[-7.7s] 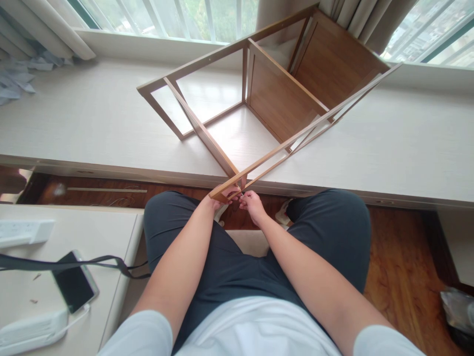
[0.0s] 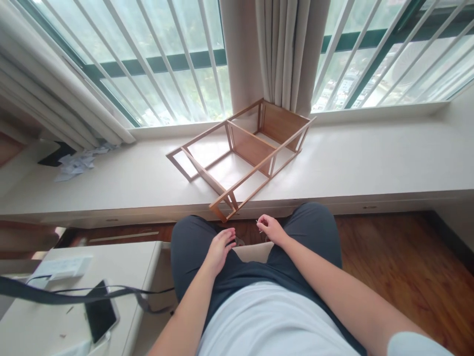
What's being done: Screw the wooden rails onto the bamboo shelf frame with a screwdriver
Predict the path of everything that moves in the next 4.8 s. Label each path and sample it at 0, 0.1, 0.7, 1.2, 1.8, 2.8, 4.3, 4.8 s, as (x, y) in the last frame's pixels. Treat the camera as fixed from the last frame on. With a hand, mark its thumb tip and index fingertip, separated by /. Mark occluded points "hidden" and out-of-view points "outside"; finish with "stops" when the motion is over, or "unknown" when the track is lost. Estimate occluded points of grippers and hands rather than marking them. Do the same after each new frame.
small metal screwdriver (hex key): (258, 224) (256, 222) (249, 229) (249, 229) (243, 220) stops
left hand: (232, 233)/(234, 230) (238, 229)/(239, 228) (251, 226)/(248, 230) (246, 222)/(245, 224) (242, 213)/(245, 217) (241, 215)/(242, 216) stops
right hand: (258, 224)/(259, 225) (256, 225)/(257, 226) (250, 231)/(251, 232) (250, 233)/(251, 231) (245, 225)/(242, 223) (242, 223)/(240, 224) (243, 219)/(243, 221) (243, 219)/(244, 221)

